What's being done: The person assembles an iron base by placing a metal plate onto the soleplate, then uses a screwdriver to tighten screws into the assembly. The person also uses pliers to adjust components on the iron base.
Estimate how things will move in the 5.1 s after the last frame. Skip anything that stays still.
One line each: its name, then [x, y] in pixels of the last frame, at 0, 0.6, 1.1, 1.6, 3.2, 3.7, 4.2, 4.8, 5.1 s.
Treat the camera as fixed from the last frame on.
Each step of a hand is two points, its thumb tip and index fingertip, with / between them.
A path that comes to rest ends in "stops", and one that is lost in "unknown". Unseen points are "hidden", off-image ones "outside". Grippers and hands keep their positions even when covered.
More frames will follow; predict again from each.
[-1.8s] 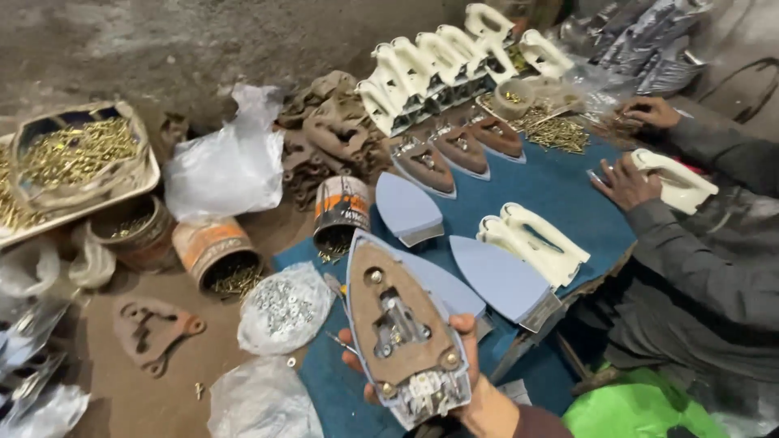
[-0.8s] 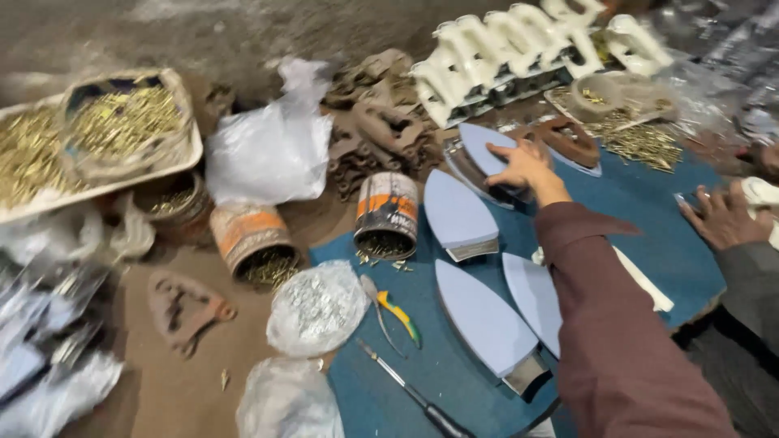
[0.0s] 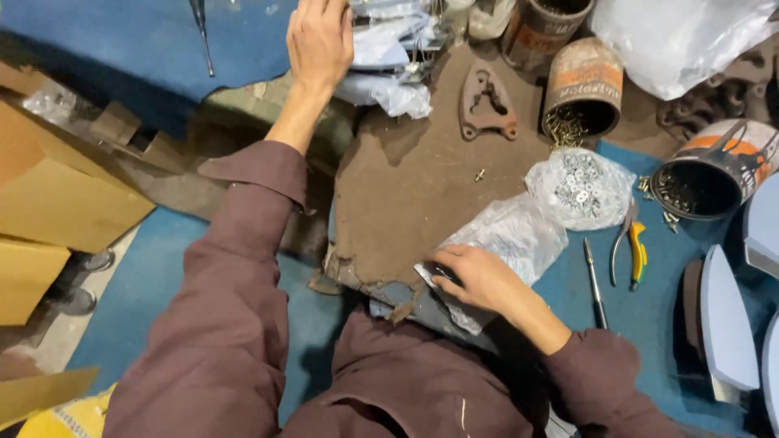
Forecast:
blue and silver iron soleplate: hidden outside outside [497, 267] [489, 254] stops
rusty brown metal plate: hidden hidden hidden hidden hidden hidden outside [517, 237] [497, 243]
left hand: [348, 12]/[346, 10] outside outside [507, 331]/[509, 316] [445, 215]/[450, 206] unknown

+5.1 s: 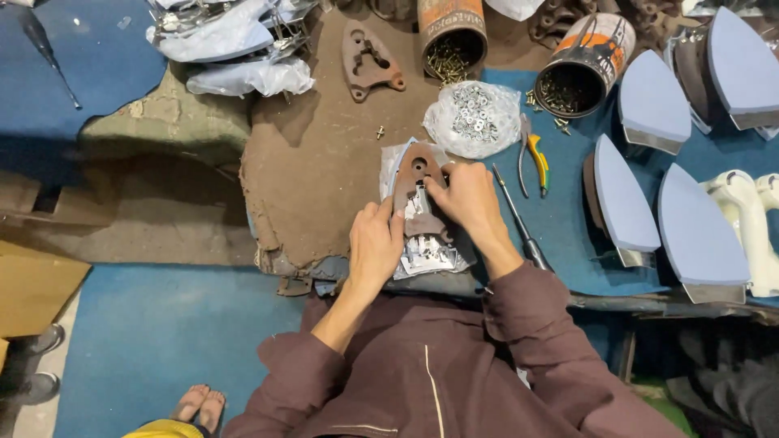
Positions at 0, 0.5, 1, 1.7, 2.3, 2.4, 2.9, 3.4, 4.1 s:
rusty brown metal plate: [420, 195] [426, 196] [420, 182] [327, 183] stops
pliers with yellow-green handle: [532, 153] [532, 153] [533, 145] [512, 173] [485, 197] [487, 199] [463, 196] [454, 200] [447, 192]
left hand: [399, 210]/[393, 198] [423, 208]/[396, 184] [410, 179]/[383, 168] [417, 204]/[408, 198] [467, 209]/[479, 236] [461, 204]/[477, 230] [411, 226]/[406, 200] stops
right hand: [426, 182]/[441, 180] [471, 198]/[475, 195] [526, 156]/[558, 150] [511, 184]/[514, 194] [504, 188]/[485, 188] [505, 187]/[480, 202] [465, 173]/[488, 195] [452, 175]/[479, 192] [441, 186]/[469, 215]

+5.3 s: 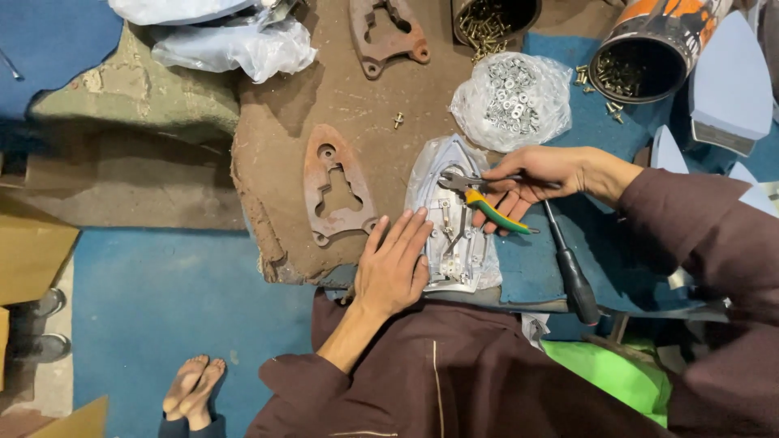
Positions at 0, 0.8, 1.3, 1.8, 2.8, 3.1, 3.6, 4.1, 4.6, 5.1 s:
rusty brown metal plate: [336, 186] [336, 186] [336, 186] [340, 187] [463, 211] stops
pliers with yellow-green handle: [483, 198] [480, 191] [614, 159] [600, 180] stops
left hand: [423, 256]/[434, 221] [424, 252]/[433, 217] [354, 211]/[328, 190] [337, 187]/[301, 163] [448, 241]/[437, 189] [442, 278]/[434, 205] stops
right hand: [478, 175]/[516, 185] [470, 174]/[500, 208] [609, 166]/[628, 188] [523, 183]/[537, 181] [473, 250]/[494, 199] [479, 280]/[495, 207] stops

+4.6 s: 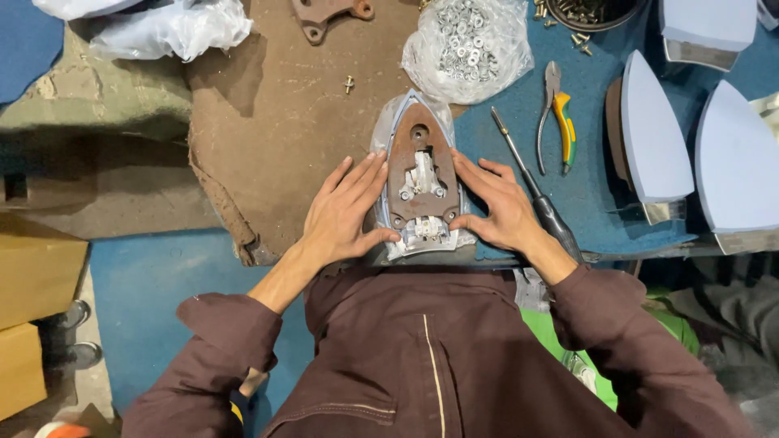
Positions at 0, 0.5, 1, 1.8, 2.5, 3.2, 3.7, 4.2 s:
rusty brown metal plate: [421, 168] [421, 168] [427, 186] stops
black screwdriver with red cap: [536, 191] [536, 191] [536, 191] [536, 191] [536, 191] [536, 191] [538, 197] [580, 162]
small brass screw: hidden hidden hidden hidden [531, 130] [422, 201] hidden hidden
small silver washer: hidden hidden hidden [450, 84] [501, 105] [420, 197] hidden hidden
left hand: [405, 243]/[390, 166] [405, 243]/[389, 168] [370, 197]/[369, 162] [456, 83]/[461, 76] [504, 104]/[507, 93] [420, 203]/[427, 196] [415, 146]/[415, 145] [404, 145]/[414, 144]
right hand: [447, 232]/[454, 161] [447, 233]/[453, 162] [558, 63]/[558, 49] [568, 45]/[580, 39] [530, 139]/[534, 131] [477, 243]/[479, 232] [548, 240]/[571, 221] [557, 171]/[601, 137]

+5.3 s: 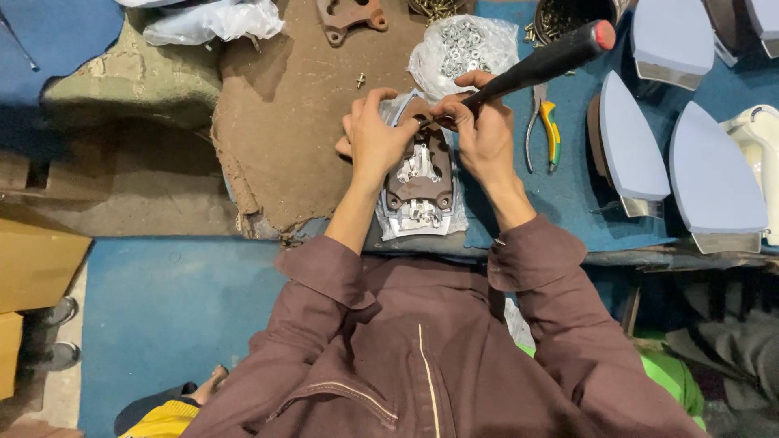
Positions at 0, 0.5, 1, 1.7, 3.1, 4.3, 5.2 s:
black screwdriver with red cap: [511, 78] [470, 63] [442, 93] hidden [466, 8] [457, 39] [590, 123]
small brass screw: [425, 120] [418, 123] [420, 125] hidden [417, 99] [417, 113] [419, 124]
left hand: [413, 123]/[400, 99] [395, 81]/[395, 68] [436, 24]/[478, 28] [442, 60]/[481, 35] [391, 108]/[399, 83] [396, 223]/[395, 157] [398, 160]/[398, 129]
right hand: [450, 95]/[459, 84] [430, 104]/[423, 94] [422, 101]/[438, 101] [440, 107]/[458, 115] outside/[442, 16] [412, 76]/[443, 72] [638, 77]/[666, 104]

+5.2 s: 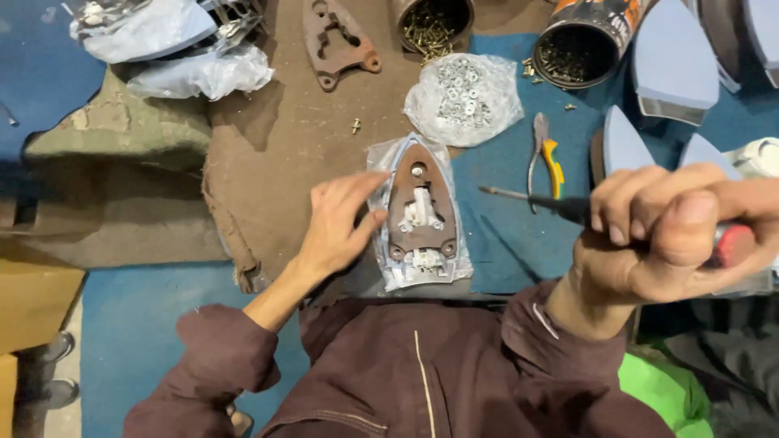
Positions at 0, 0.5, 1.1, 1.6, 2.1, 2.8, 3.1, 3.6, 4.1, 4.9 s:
black screwdriver with red cap: [596, 213] [601, 265] [643, 244] [658, 352] [620, 367] [555, 329] [536, 231] [530, 256] [522, 287] [520, 310]
small brass screw: hidden hidden hidden [488, 195] [462, 237] [457, 252] [441, 247] [441, 265] [441, 298] hidden
left hand: [394, 217]/[392, 180] [537, 80]/[534, 81] [527, 92]/[527, 96] [487, 194]/[492, 184] [459, 242]/[470, 235] [449, 270]/[460, 255] [460, 297]/[486, 290] [572, 284]/[521, 280] [480, 271]/[507, 244] [389, 271]/[415, 216]
right hand: [648, 181]/[678, 205] [558, 241]/[555, 245] [565, 223]/[574, 217] [583, 299]/[605, 290] [545, 335]/[571, 320] [470, 274]/[483, 282] [458, 241]/[460, 234] [515, 206]/[535, 178] [522, 397]/[501, 331] [487, 375]/[505, 347]

